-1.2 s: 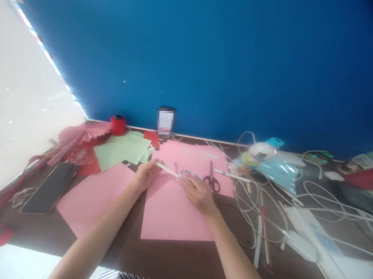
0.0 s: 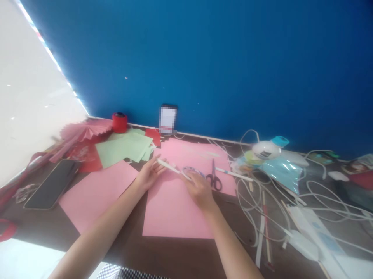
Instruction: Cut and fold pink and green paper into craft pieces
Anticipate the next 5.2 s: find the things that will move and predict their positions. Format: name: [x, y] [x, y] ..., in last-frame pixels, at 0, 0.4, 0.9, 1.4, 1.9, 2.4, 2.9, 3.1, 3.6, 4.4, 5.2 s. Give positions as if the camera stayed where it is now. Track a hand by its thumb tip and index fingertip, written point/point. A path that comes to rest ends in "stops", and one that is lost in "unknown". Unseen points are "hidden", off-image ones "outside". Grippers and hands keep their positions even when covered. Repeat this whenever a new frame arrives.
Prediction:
long pale green paper strip: [169, 167] [165, 165] [165, 165] [164, 164] [161, 163] [162, 164] [151, 175] [147, 180] [150, 180] [155, 169] hidden
left hand: [156, 156]/[160, 156] [162, 160]/[164, 159] [163, 160]/[169, 162] [167, 163]/[171, 164] [164, 161]/[170, 164] [164, 162]/[170, 165] [167, 173]/[166, 163] [173, 178]/[179, 177] [174, 181]/[177, 183] [161, 155]/[160, 153] [184, 148]/[182, 147]

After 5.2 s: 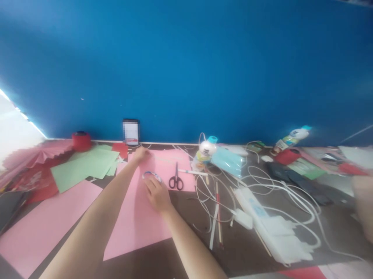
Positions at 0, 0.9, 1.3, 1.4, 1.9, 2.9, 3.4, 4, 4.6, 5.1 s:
left hand: [152, 155]/[150, 155] [141, 173]/[139, 166] [143, 177]/[143, 169] [143, 177]/[144, 170] [144, 179]/[145, 171] [144, 177]/[145, 172] [142, 176]/[139, 170] [144, 177]/[146, 172] [143, 176]/[146, 175] [143, 178]/[147, 177]
right hand: [147, 185]/[143, 180] [149, 178]/[146, 176] [150, 178]/[146, 176] [151, 178]/[146, 176] [150, 177]/[147, 176] [150, 179]/[145, 173] [150, 178]/[148, 170] [150, 178]/[146, 171] [150, 179]/[147, 169] [151, 180]/[149, 167]

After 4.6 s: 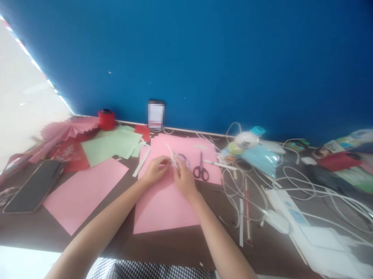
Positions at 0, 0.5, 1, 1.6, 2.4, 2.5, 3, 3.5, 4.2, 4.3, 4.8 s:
roll of white double-sided tape: [181, 161] [182, 161] [183, 161] [186, 160] [186, 159] [185, 159] [189, 158] [184, 158] [164, 153] [164, 153] [172, 157]
left hand: [169, 163]/[172, 162] [168, 165]/[172, 164] [165, 163]/[170, 161] [169, 164]/[171, 159] [167, 161]/[169, 163] [167, 161]/[168, 163] [162, 159]/[168, 156] [174, 170]/[180, 162] [169, 164]/[170, 168] [168, 164]/[170, 167] [172, 170]/[178, 167]
right hand: [176, 167]/[173, 156] [176, 168]/[175, 154] [176, 167]/[181, 154] [178, 166]/[178, 155] [178, 166]/[176, 156] [177, 167]/[175, 156] [180, 166]/[183, 157] [179, 163]/[183, 158] [199, 169]/[203, 172] [201, 168]/[203, 170] [188, 163]/[192, 160]

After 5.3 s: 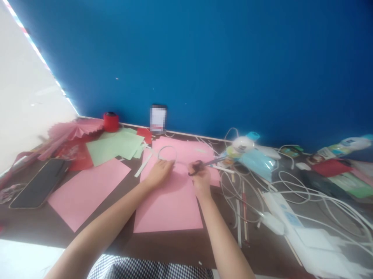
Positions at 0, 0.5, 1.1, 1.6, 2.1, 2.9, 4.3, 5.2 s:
roll of white double-sided tape: [167, 155] [159, 147] [167, 149] [165, 148] [168, 151] [171, 156] [169, 158] [156, 153]
black-handled scissors: [202, 165] [188, 170] [187, 168] [195, 165] [185, 170] [188, 169] [186, 169] [184, 169]
left hand: [171, 167]/[174, 163] [162, 160]/[166, 155] [163, 162]/[169, 162] [163, 162]/[168, 157] [166, 165]/[172, 161] [170, 168]/[174, 165] [167, 166]/[172, 163] [168, 162]/[166, 162]
right hand: [188, 165]/[193, 164] [187, 172]/[186, 165] [189, 175]/[191, 165] [196, 168]/[200, 162] [191, 173]/[189, 166] [186, 175]/[189, 175] [182, 177]/[188, 180] [190, 172]/[188, 167]

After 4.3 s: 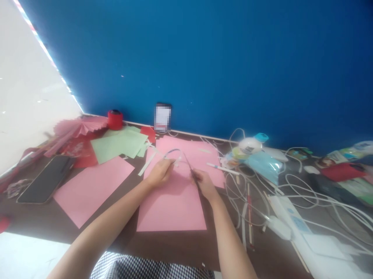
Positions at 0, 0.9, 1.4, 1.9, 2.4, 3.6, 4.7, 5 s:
roll of white double-sided tape: [174, 157] [160, 152] [160, 152] [168, 157] [170, 158] [175, 163] [174, 165] [172, 165]
black-handled scissors: [191, 170] [188, 169] [198, 162] stops
left hand: [171, 166]/[176, 163] [172, 161]/[170, 161] [170, 162]/[167, 164] [178, 169]/[179, 169] stops
right hand: [186, 177]/[192, 181] [194, 173]/[192, 167] [199, 168]/[202, 163] [184, 172]/[182, 170] [185, 172]/[182, 171] [184, 174]/[179, 172] [182, 171]/[181, 169] [187, 167]/[187, 168]

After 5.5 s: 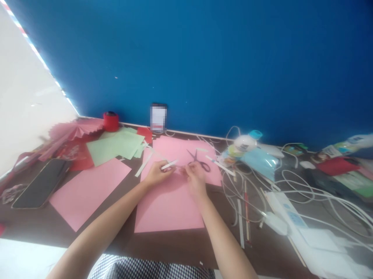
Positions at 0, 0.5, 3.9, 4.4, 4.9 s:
roll of white double-sided tape: [169, 165] [169, 165] [160, 154] stops
left hand: [174, 168]/[173, 170] [174, 168]/[173, 170] [162, 164]/[164, 163] stops
right hand: [187, 165]/[190, 166] [184, 167]/[182, 170] [239, 169]/[268, 171] [246, 175]/[259, 167] [228, 168]/[236, 160]

